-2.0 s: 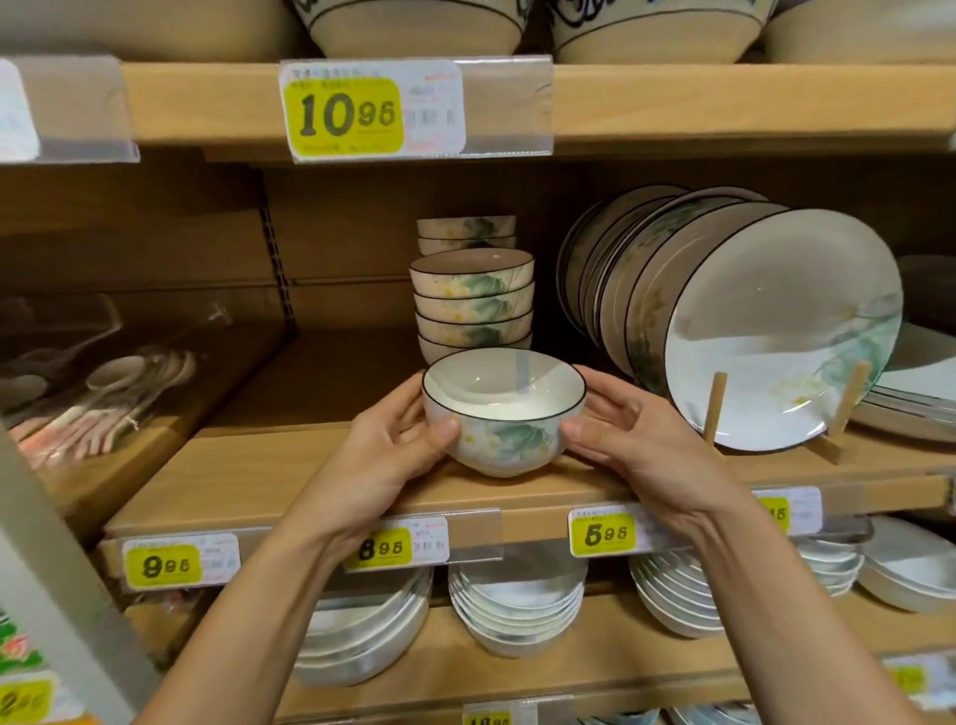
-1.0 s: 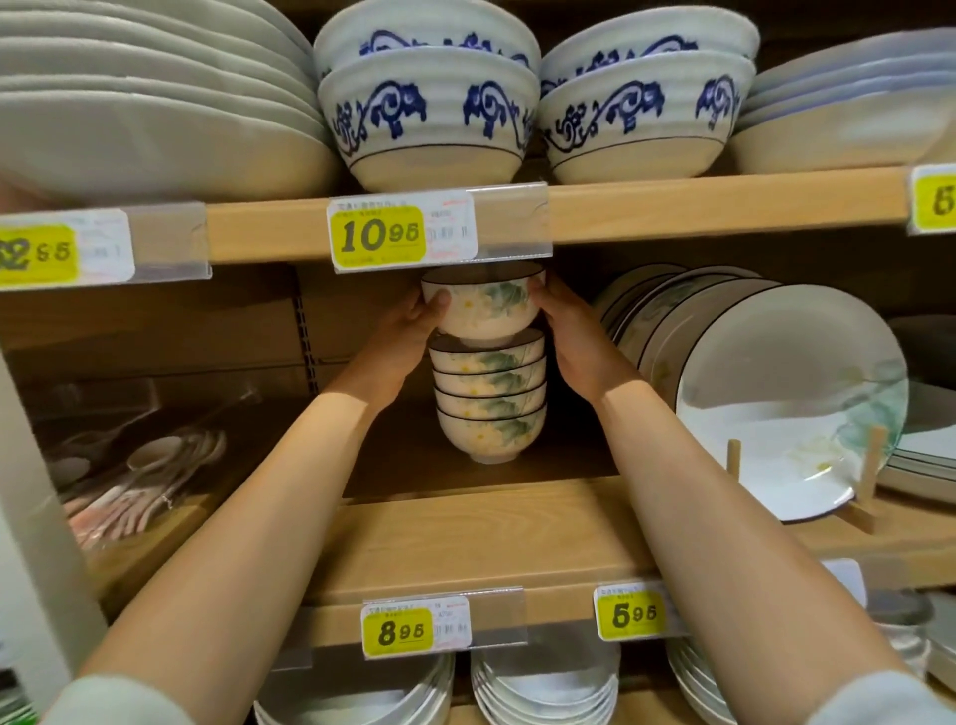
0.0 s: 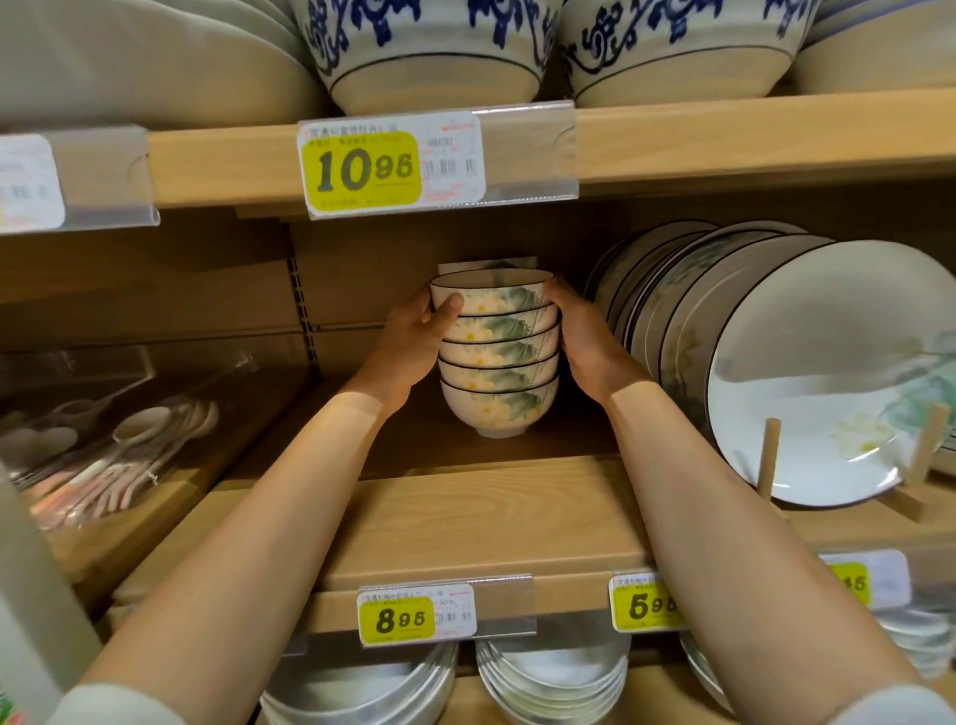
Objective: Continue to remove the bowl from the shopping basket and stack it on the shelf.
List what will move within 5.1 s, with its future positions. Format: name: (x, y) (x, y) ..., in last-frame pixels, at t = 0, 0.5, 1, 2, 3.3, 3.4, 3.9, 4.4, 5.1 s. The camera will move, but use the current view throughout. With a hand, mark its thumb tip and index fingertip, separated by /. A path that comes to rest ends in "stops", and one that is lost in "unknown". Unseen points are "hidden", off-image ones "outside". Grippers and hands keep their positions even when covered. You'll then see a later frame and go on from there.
left hand: (460, 298)/(466, 285) (461, 300)/(465, 284) (459, 301)/(462, 287) outside unknown
right hand: (545, 280)/(520, 277) (549, 288)/(524, 284) (547, 288)/(525, 283) outside outside outside outside outside outside

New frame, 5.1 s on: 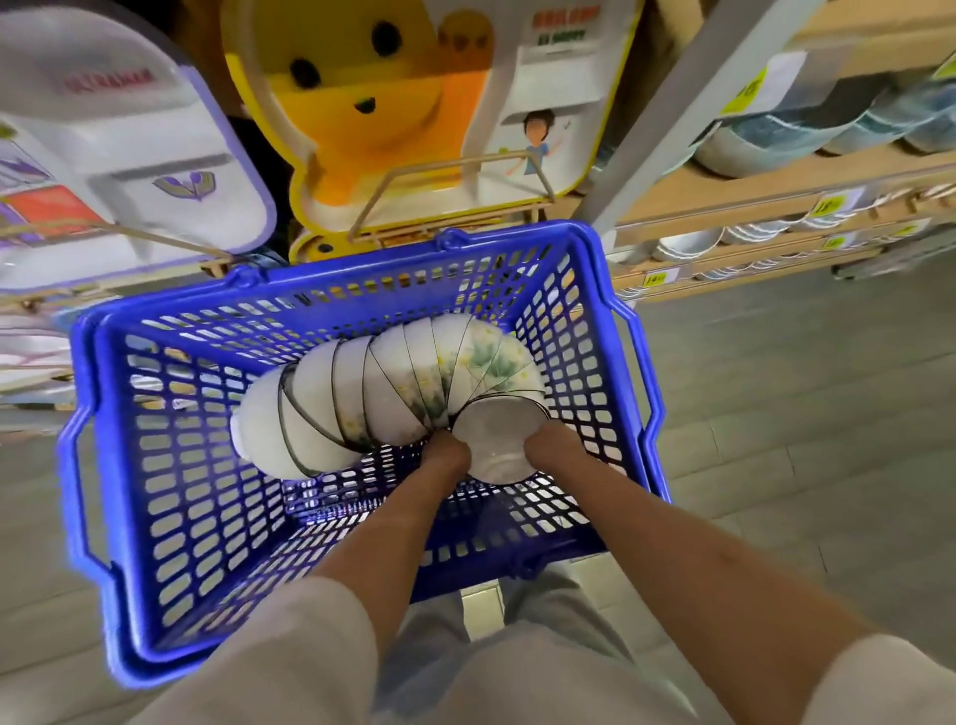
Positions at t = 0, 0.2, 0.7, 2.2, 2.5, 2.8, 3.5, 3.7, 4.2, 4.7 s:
white floral bowl with dark rim: (499, 438) (499, 442) (502, 417) hidden hidden hidden hidden hidden hidden hidden
right hand: (539, 438)/(543, 438) (532, 438)/(537, 432) (557, 405)/(544, 380) unknown

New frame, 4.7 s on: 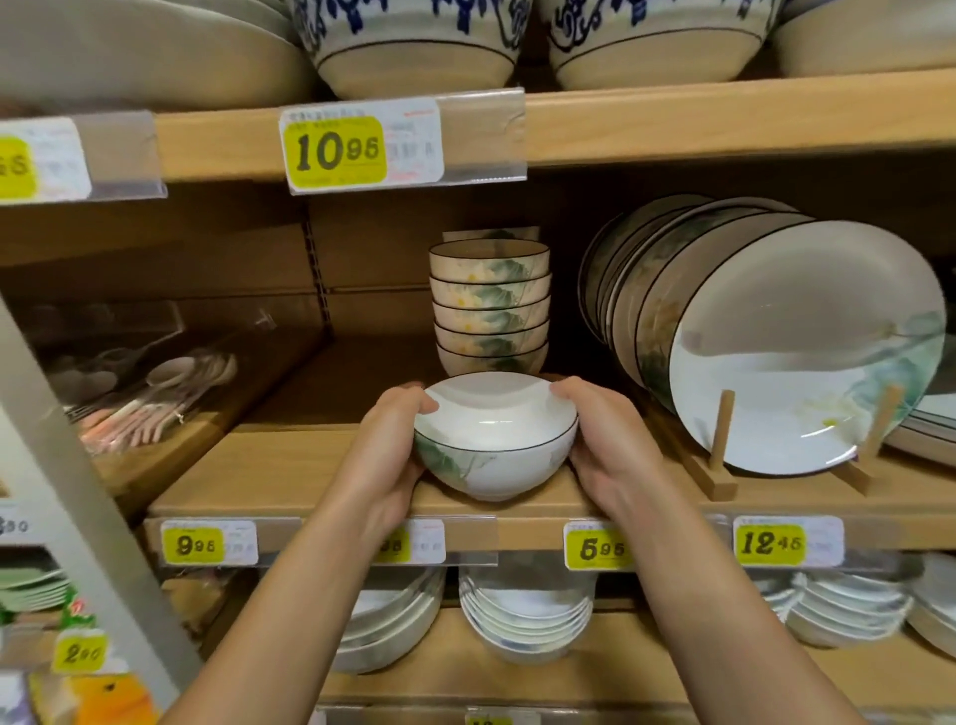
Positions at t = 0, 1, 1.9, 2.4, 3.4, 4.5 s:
white floral bowl with dark rim: (494, 435) (499, 432) (491, 418) stops
left hand: (434, 414)/(443, 393) (437, 409)/(461, 388) (446, 436)/(439, 387) (439, 434)/(437, 387) outside outside
right hand: (547, 400)/(533, 387) (549, 399)/(528, 384) (549, 402)/(539, 388) (548, 399)/(540, 388) outside outside

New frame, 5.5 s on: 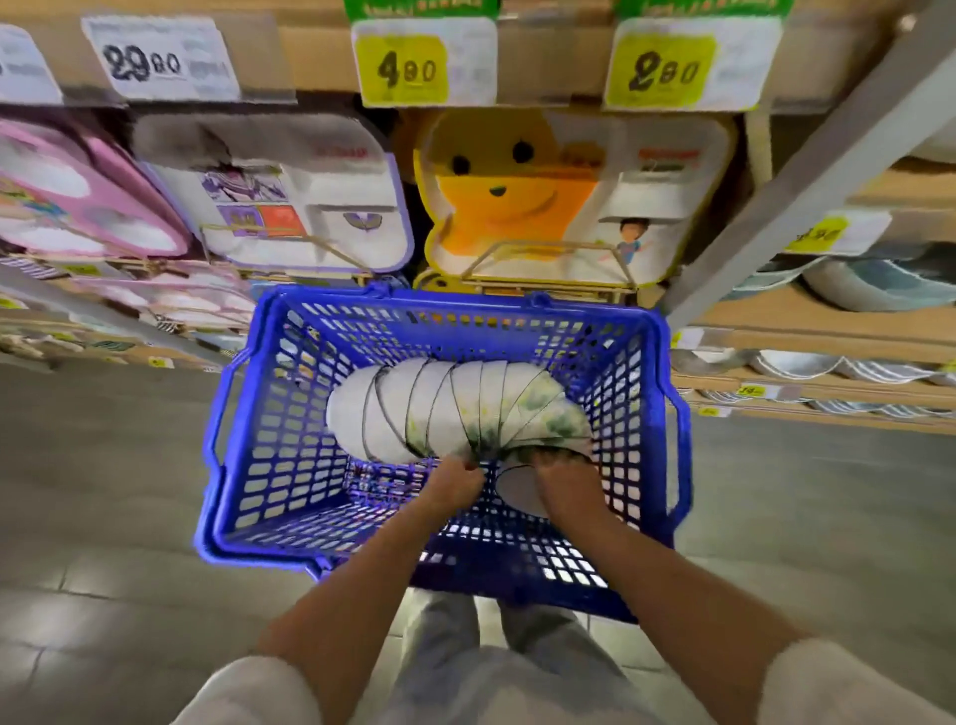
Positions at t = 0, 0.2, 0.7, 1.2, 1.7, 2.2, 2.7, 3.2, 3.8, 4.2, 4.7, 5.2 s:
white floral bowl with dark rim: (529, 486) (519, 486) (521, 485) (477, 383) hidden hidden hidden hidden hidden hidden hidden hidden
left hand: (474, 484)/(478, 487) (481, 491)/(488, 502) (458, 473)/(468, 482) (411, 338)/(428, 301) unknown
right hand: (550, 495)/(542, 474) (530, 521)/(526, 493) (561, 458)/(519, 415) (561, 409)/(533, 327) unknown

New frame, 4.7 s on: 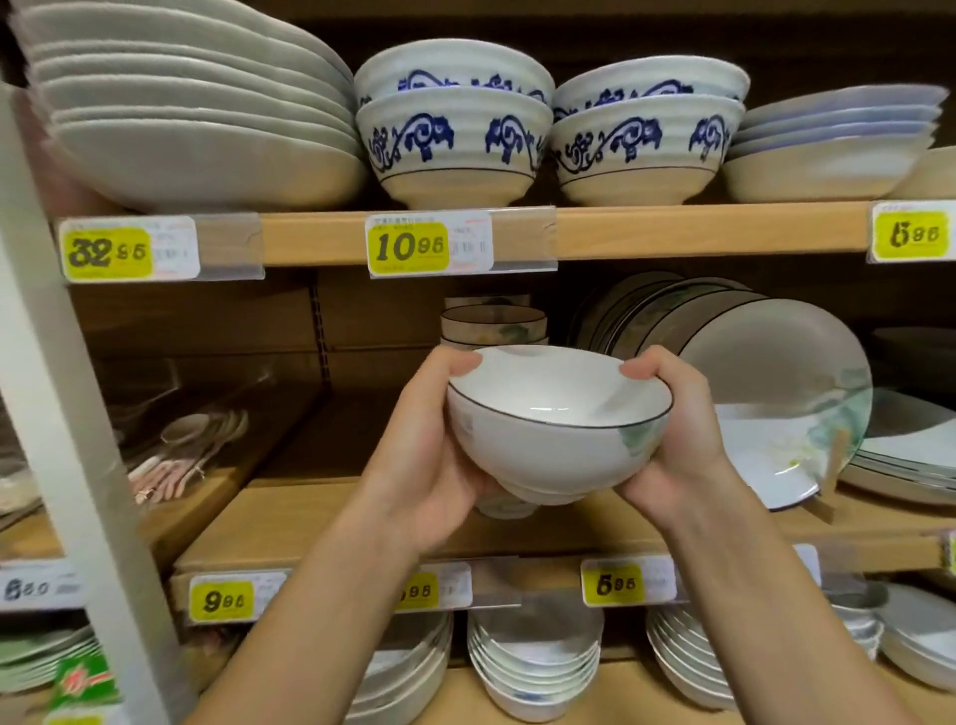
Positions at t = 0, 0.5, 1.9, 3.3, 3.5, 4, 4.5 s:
white floral bowl with dark rim: (556, 423) (542, 403) (510, 384) (509, 433) stops
left hand: (479, 363)/(533, 360) (495, 353)/(496, 337) (438, 334)/(471, 344) (441, 413)/(472, 412) (444, 414)/(471, 414) (431, 416)/(464, 416) (431, 401)/(465, 419)
right hand: (613, 373)/(556, 362) (590, 373)/(603, 335) (563, 297)/(541, 337) (577, 407)/(551, 426) (576, 409)/(553, 428) (579, 403)/(556, 428) (577, 401)/(559, 437)

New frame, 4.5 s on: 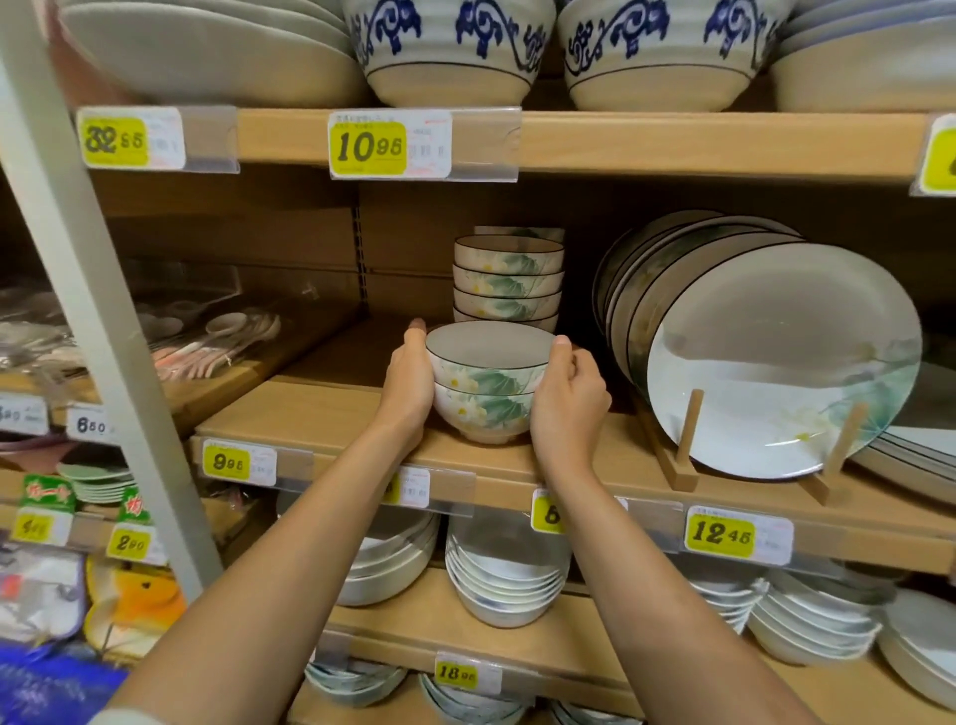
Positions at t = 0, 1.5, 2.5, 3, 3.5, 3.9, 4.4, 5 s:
left hand: (419, 320)/(457, 344) outside unknown
right hand: (565, 337)/(543, 372) outside outside outside outside outside outside outside

